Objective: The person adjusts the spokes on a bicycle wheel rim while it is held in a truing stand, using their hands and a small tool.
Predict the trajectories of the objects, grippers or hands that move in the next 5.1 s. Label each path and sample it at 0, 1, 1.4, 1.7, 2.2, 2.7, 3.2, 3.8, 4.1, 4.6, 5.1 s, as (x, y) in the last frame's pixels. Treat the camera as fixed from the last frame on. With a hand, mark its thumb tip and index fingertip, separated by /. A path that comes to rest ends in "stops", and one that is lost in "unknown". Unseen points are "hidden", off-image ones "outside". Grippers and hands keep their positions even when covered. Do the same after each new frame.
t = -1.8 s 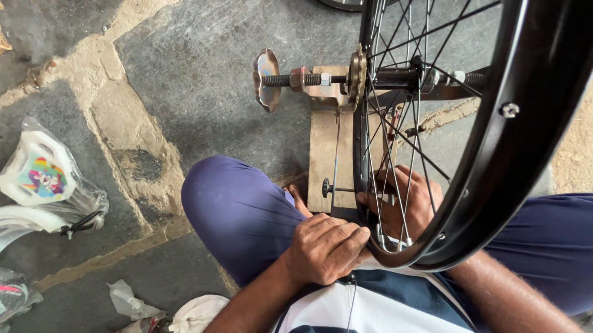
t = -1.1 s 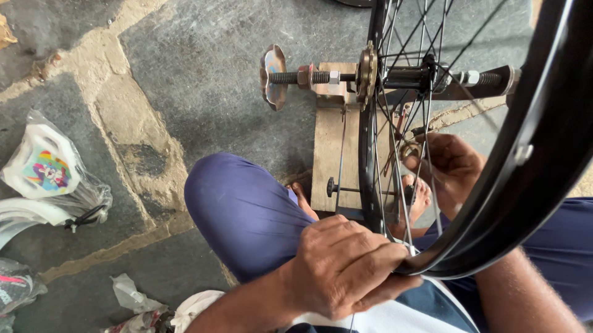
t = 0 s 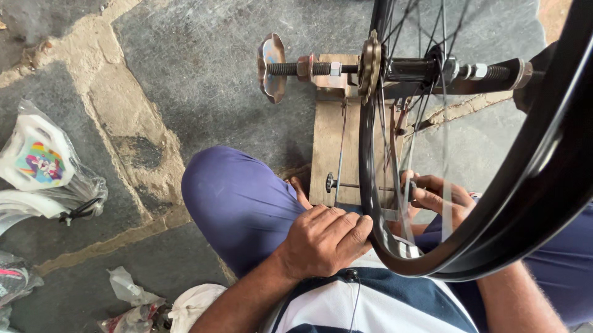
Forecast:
black spoked bicycle wheel with sprocket: (437, 80) (428, 81) (439, 78) (434, 77) (435, 76) (431, 74) (431, 77) (435, 72) (453, 71) (451, 62) (437, 81)
small round metal spoke wrench: hidden hidden hidden hidden (417, 196) (422, 187) (416, 172) (386, 178) (387, 181) (384, 179) (394, 156)
left hand: (374, 241)/(367, 218) (407, 291)/(383, 233) (364, 230)/(365, 212) (374, 240)/(365, 216) (371, 233)/(368, 216) (381, 248)/(371, 225) (376, 246)/(371, 224) (380, 158)/(374, 149) (391, 166)/(388, 152) (400, 185)/(381, 156) (413, 250)/(402, 224)
right hand: (423, 188)/(424, 185) (416, 191)/(405, 187) (416, 195)/(416, 195) (423, 189)/(418, 199) (426, 179)/(407, 191) (432, 171)/(412, 183) (417, 180)/(410, 165) (391, 189)/(389, 166) (392, 191)/(395, 172) (409, 190)/(397, 169) (399, 161)/(402, 147)

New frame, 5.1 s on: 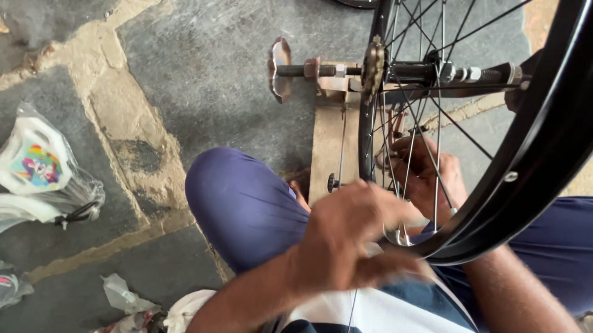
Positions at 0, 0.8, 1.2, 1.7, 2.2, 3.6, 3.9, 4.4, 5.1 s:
black spoked bicycle wheel with sprocket: (434, 81) (432, 78) (427, 79) (429, 76) (434, 80) (429, 79) (428, 79) (442, 72) (444, 78)
small round metal spoke wrench: (389, 159) (417, 158) (412, 159) (414, 157) (418, 160) (377, 174) (369, 173) (378, 179) (391, 187)
left hand: (410, 242)/(399, 217) (371, 227)/(369, 207) (372, 228)/(367, 207) (396, 261)/(393, 227) (377, 235)/(372, 215) (378, 246)/(373, 222) (376, 244)/(371, 220) (380, 194)/(372, 160) (393, 157)/(396, 134)
right hand: (395, 165)/(397, 151) (421, 163)/(430, 149) (419, 163)/(425, 152) (421, 162)/(428, 152) (423, 162)/(429, 151) (382, 185)/(373, 166) (367, 178)/(373, 165) (424, 160)/(389, 163) (391, 192)/(392, 171)

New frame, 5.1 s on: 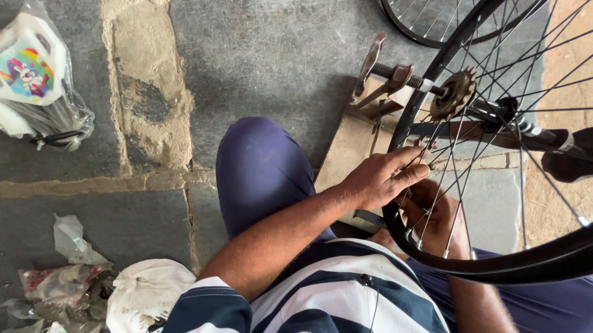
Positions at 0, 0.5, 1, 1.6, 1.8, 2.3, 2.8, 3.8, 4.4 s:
black spoked bicycle wheel with sprocket: (491, 115) (496, 112) (499, 106) (497, 112) (493, 115) (518, 111) (484, 114) stops
small round metal spoke wrench: (406, 199) (414, 188) (408, 190) (409, 203) (403, 193) (416, 182) (427, 172) (433, 175) (433, 174)
left hand: (425, 170)/(425, 152) (419, 172)/(421, 166) (417, 197)/(415, 171) (418, 217)/(411, 196) (415, 198)/(404, 183) (454, 213)/(443, 193) (387, 229)/(393, 211) (393, 228)/(394, 212) (397, 239)/(397, 217)
right hand: (406, 203)/(411, 185) (424, 199)/(425, 180) (440, 191)/(428, 185) (411, 240)/(419, 224) (413, 226)/(420, 212) (425, 179)/(407, 173) (431, 183)/(436, 166) (436, 176)/(440, 167) (438, 178)/(438, 165)

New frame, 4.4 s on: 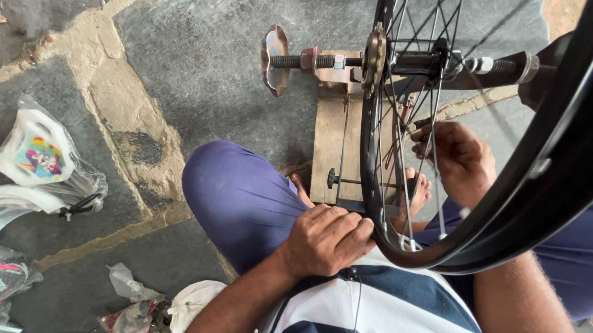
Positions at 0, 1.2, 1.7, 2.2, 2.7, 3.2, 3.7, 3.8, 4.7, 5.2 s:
small round metal spoke wrench: (422, 146) (384, 176) (379, 171) (377, 173) (379, 165) (371, 169) (391, 146) (403, 136) (373, 178) (372, 187)
left hand: (378, 240)/(368, 220) (370, 230)/(366, 217) (374, 232)/(367, 217) (370, 230)/(366, 217) (380, 243)/(372, 225) (378, 242)/(371, 225) (370, 230)/(365, 216) (369, 230)/(364, 215) (375, 236)/(370, 221) (377, 243)/(368, 225)
right hand: (429, 148)/(425, 135) (393, 187)/(392, 167) (381, 187)/(388, 168) (394, 177)/(378, 164) (385, 172)/(381, 153) (361, 174)/(373, 161) (391, 158)/(394, 143) (404, 152)/(402, 138) (385, 180)/(368, 170) (391, 202)/(360, 181)

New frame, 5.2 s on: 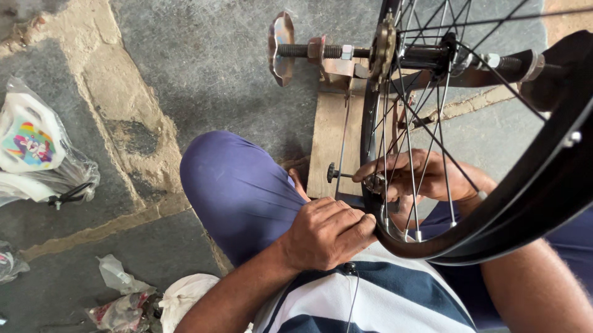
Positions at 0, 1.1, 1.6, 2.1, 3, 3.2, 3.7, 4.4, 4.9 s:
black spoked bicycle wheel with sprocket: (445, 68) (451, 70) (452, 79) (458, 74) (444, 76) (450, 76) (451, 75) (452, 79) (434, 94)
small round metal spoke wrench: (374, 182) (434, 138) (434, 137) (438, 133) (439, 134) (438, 135) (439, 133) (422, 141) hidden
left hand: (378, 238)/(370, 220) (359, 202)/(365, 190) (444, 30)/(443, 5) (330, 133)/(335, 134) (329, 153)/(326, 146) (340, 163)/(333, 161) (338, 169)/(334, 169) (339, 170)/(336, 167) (338, 187)/(340, 174)
right hand: (393, 198)/(362, 176) (433, 146)/(434, 131) (437, 140)/(438, 130) (435, 137)/(440, 122) (441, 133)/(444, 121) (443, 131)/(442, 120) (437, 132)/(438, 120) (419, 141)/(416, 137) (405, 154)/(405, 153)

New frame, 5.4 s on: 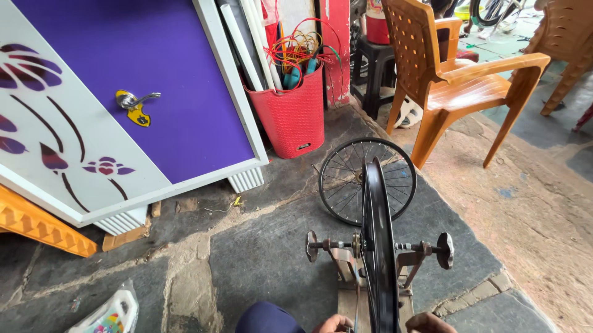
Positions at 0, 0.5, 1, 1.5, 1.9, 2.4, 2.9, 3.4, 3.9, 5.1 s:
black spoked bicycle wheel with sprocket: (378, 245) (378, 245) (373, 224) (372, 222) (380, 219) (380, 241) (373, 254) (369, 255) (369, 255) (340, 255)
scalloped metal clamp knob of truing stand: (446, 251) (446, 251) (446, 251) (446, 251) (446, 251) (443, 250) (433, 258) (438, 261) (435, 254) (416, 256)
left hand: (369, 324)/(373, 314) (353, 312)/(342, 311) (337, 257)/(350, 226) (326, 300)/(333, 289) (382, 303)/(364, 261) (401, 294)/(375, 254) (372, 292)/(349, 252) (327, 234)/(319, 232) (325, 231)/(317, 230) (347, 217)/(350, 218)
right hand: (398, 318)/(399, 320) outside/(402, 297) outside/(393, 292) outside/(393, 292) outside/(391, 294) (413, 240)/(426, 232) (408, 238)/(418, 240) (403, 238)/(418, 233) (404, 249)/(418, 230) (423, 257)/(412, 238)

